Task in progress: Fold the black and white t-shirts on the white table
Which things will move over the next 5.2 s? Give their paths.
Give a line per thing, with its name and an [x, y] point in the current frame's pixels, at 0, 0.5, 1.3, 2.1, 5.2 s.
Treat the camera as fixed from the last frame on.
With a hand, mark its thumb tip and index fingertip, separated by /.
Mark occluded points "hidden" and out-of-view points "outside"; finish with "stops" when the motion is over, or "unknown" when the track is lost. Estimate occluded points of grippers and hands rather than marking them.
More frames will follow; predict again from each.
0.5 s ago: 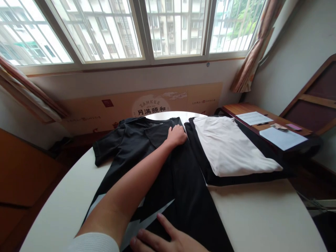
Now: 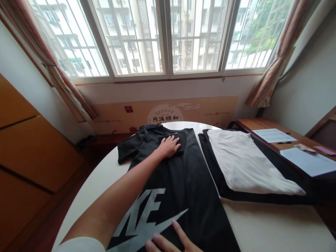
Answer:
black Nike t-shirt: [171, 185] [171, 185] [171, 185] [168, 182] [194, 199]
left hand: [180, 144]/[180, 138] [194, 149]/[194, 142] [176, 133]/[175, 127] [145, 126]/[145, 120] unknown

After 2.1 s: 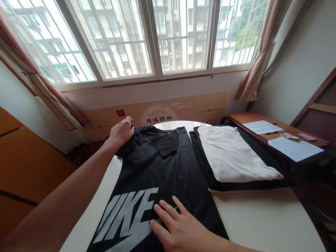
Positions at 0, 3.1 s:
black Nike t-shirt: [160, 182] [188, 195]
right hand: [159, 242]/[150, 222] [173, 136]/[175, 133]

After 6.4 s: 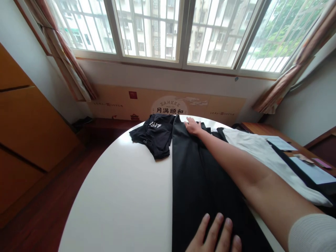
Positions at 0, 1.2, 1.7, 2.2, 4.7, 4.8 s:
black Nike t-shirt: [202, 185] [199, 192] [205, 198] [223, 215] [217, 214] [217, 214]

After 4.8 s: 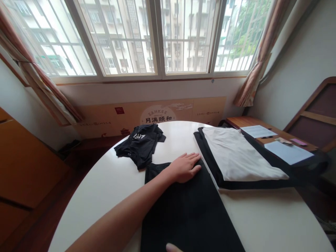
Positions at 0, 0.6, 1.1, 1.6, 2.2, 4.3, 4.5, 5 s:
black Nike t-shirt: [188, 210] [188, 210] [177, 214] [182, 221] [182, 223] [254, 162] [254, 163] [253, 158]
left hand: [202, 168]/[202, 157] [169, 178]/[168, 164] [161, 185]/[159, 183] [156, 218]/[161, 210] [163, 202]/[160, 202] [232, 176]/[224, 176] [228, 177]/[224, 179] [220, 169]/[218, 171]

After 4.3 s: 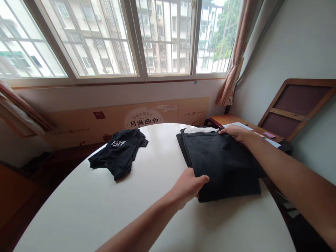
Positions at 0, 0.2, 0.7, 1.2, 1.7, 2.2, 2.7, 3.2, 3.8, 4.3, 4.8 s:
black Nike t-shirt: [223, 165] [223, 166] [221, 162] [219, 159] [221, 156] [213, 165] stops
black t-shirt with small white print: [120, 152] [120, 152] [120, 152] [120, 152] [120, 152] [120, 152] [128, 165] [159, 191] [151, 188] [150, 188] [150, 194]
left hand: [208, 179]/[201, 179] [205, 180]/[199, 183] [198, 172]/[196, 175] [207, 171]/[205, 176] [209, 173]/[214, 174] [173, 157]/[171, 162] [143, 164]/[141, 169] [150, 186]/[158, 169] [121, 158]/[112, 171] [104, 161]/[97, 159] [71, 193]/[78, 188]
right hand: [215, 133]/[219, 133] [219, 138]/[222, 135] [218, 129]/[219, 131] [217, 126]/[216, 125] [213, 126]/[216, 124] [208, 131]/[215, 122] [188, 156]/[191, 146] [165, 183]/[163, 187] [180, 196]/[171, 181] [192, 172]/[193, 172] [202, 165]/[195, 151]

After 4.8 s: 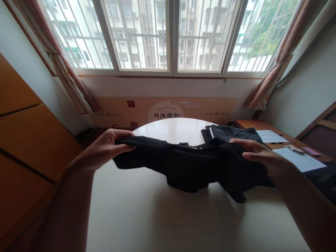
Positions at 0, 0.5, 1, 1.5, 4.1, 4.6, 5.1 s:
black t-shirt with small white print: [189, 165] [182, 154] [179, 148] [179, 156] [177, 195] [177, 195] [167, 177]
left hand: [139, 147]/[138, 147] [160, 136]/[157, 135] [172, 173]/[172, 145] [160, 150]/[161, 153] [123, 209]/[126, 202] [149, 143]/[144, 136] [144, 136]/[141, 130]
right hand: [237, 152]/[227, 141] [193, 147]/[193, 143] [205, 151]/[203, 159] [196, 176]/[199, 168] [247, 207]/[251, 211] [185, 148]/[185, 141] [207, 131]/[207, 129]

